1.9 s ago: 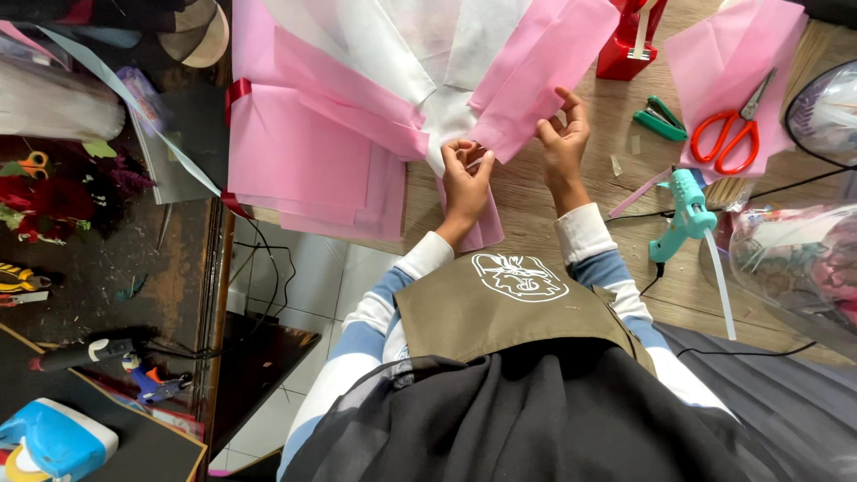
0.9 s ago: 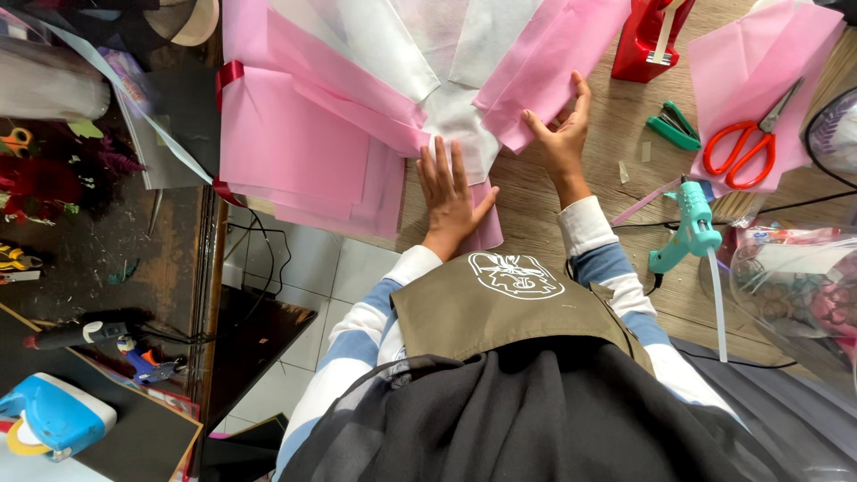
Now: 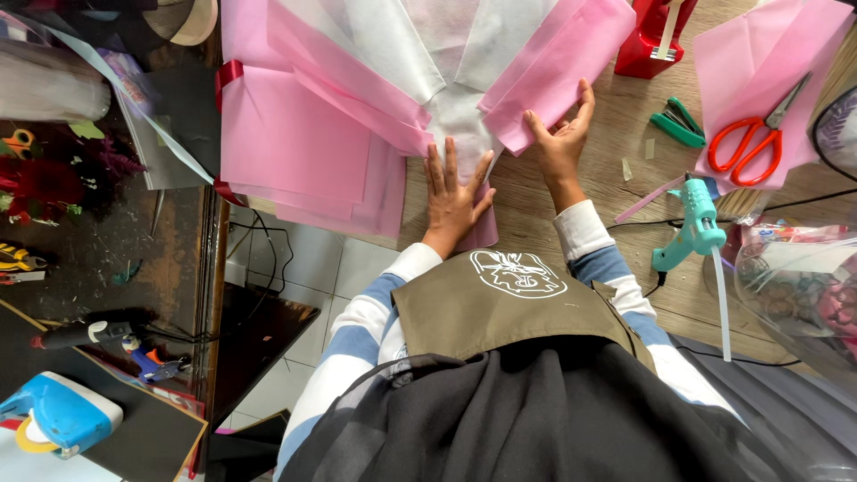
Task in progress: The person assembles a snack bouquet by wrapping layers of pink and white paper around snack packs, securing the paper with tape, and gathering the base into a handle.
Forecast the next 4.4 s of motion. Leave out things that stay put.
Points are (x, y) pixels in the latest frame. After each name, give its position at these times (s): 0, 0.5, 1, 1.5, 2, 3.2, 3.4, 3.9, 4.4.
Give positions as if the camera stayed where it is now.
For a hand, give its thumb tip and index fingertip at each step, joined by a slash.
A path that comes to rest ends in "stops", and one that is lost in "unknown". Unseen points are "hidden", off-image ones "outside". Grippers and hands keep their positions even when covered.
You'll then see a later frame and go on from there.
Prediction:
folded pink paper sheet: (557, 71) (556, 76) (555, 75) (556, 75) (556, 76) (562, 79) (563, 85) (560, 91) (560, 92)
left hand: (499, 195)/(494, 161) (502, 202)/(485, 163) (486, 199)/(443, 161) (487, 200)/(445, 162) (486, 198)/(446, 162) (473, 204)/(440, 156) (472, 204)/(448, 158) (493, 201)/(499, 146) (488, 198)/(492, 146)
right hand: (526, 113)/(587, 79) (523, 115)/(586, 81) (516, 115)/(585, 82) (514, 114)/(587, 81) (516, 112)/(588, 85) (510, 123)/(589, 106) (508, 122)/(587, 108) (508, 120)/(588, 108) (519, 123)/(590, 111)

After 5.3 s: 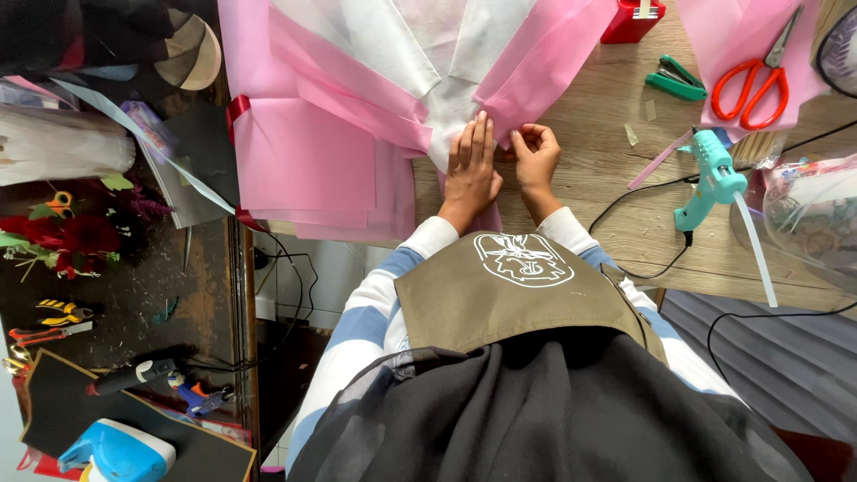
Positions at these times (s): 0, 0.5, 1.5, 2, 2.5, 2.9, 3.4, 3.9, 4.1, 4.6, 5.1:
snack bouquet wrapped in pink and white paper: (446, 71) (446, 71) (446, 71) (446, 71) (446, 71) (446, 71) (446, 71) (443, 67) (443, 67) (443, 61) (539, 52)
folded pink paper sheet: (546, 64) (544, 62) (546, 57) (544, 58) (539, 56) (547, 55) (548, 63) (544, 58) (543, 58) (550, 48) (626, 61)
left hand: (494, 178)/(494, 123) (493, 178)/(493, 123) (494, 180)/(493, 125) (495, 182)/(495, 125) (496, 182)/(495, 126) (495, 178)/(496, 125) (503, 175)/(494, 127) (504, 172)/(490, 124) (502, 167)/(487, 128) (501, 146)/(493, 123) (531, 142)/(516, 98)
right hand: (513, 125)/(525, 121) (510, 132)/(521, 125) (512, 71)/(546, 31) (522, 48)/(567, 18) (528, 47)/(574, 7) (521, 136)/(524, 130) (503, 127)/(510, 129) (495, 132)/(504, 133) (494, 134)/(497, 139) (495, 139)/(494, 149) (548, 130)/(567, 127)

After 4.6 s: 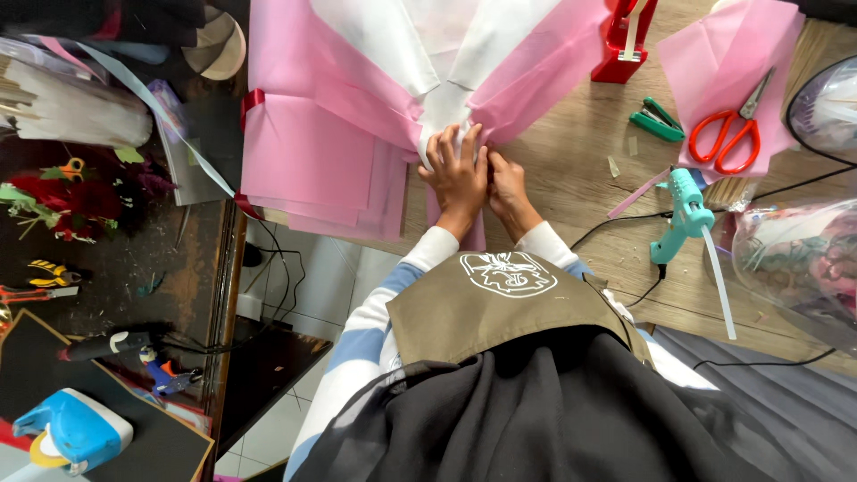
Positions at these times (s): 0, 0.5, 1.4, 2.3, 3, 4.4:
snack bouquet wrapped in pink and white paper: (443, 74) (518, 59) (485, 70) (488, 83) (474, 52) (500, 71)
folded pink paper sheet: (538, 70) (584, 66) (606, 72) (606, 78) (605, 68) (580, 64)
small piece of clear tape: (613, 166) (613, 166) (613, 166) (613, 166) (612, 162) (477, 124)
left hand: (487, 154)/(481, 131) (499, 133)/(489, 92) (440, 137)/(443, 121) (433, 150)/(435, 134) (492, 128)/(493, 110) (454, 123)/(441, 103)
right hand: (484, 149)/(483, 158) (515, 123)/(532, 123) (452, 140)/(455, 140) (446, 145)/(458, 145) (616, 153)/(617, 146) (461, 131)/(453, 123)

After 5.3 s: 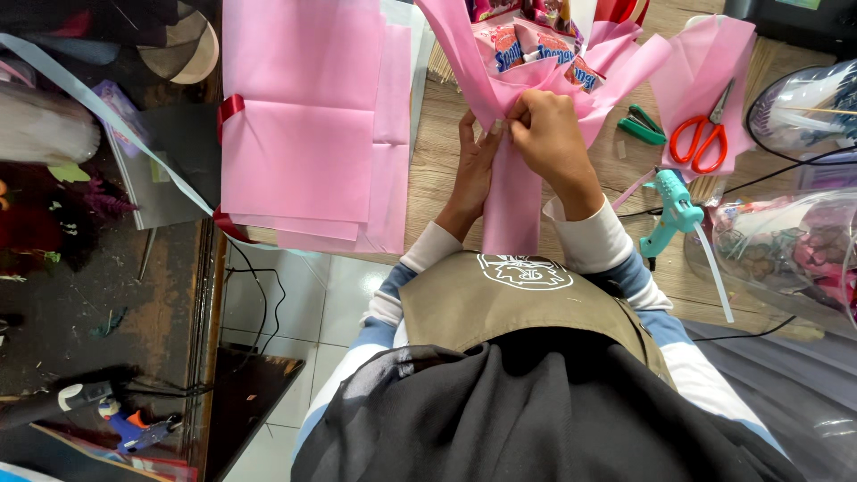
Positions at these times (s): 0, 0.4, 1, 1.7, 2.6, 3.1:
folded pink paper sheet: (627, 78) (626, 76) (633, 76) (685, 69) (724, 86) (738, 85)
left hand: (499, 135)/(487, 114) (499, 133)/(488, 116) (484, 139)/(480, 120) (483, 140)/(464, 104) (478, 145)/(464, 110) (483, 145)/(473, 112)
right hand: (521, 134)/(516, 133) (518, 133)/(515, 130) (512, 134)/(536, 128) (535, 202)/(553, 204) (513, 207)/(500, 164) (523, 200)/(510, 150)

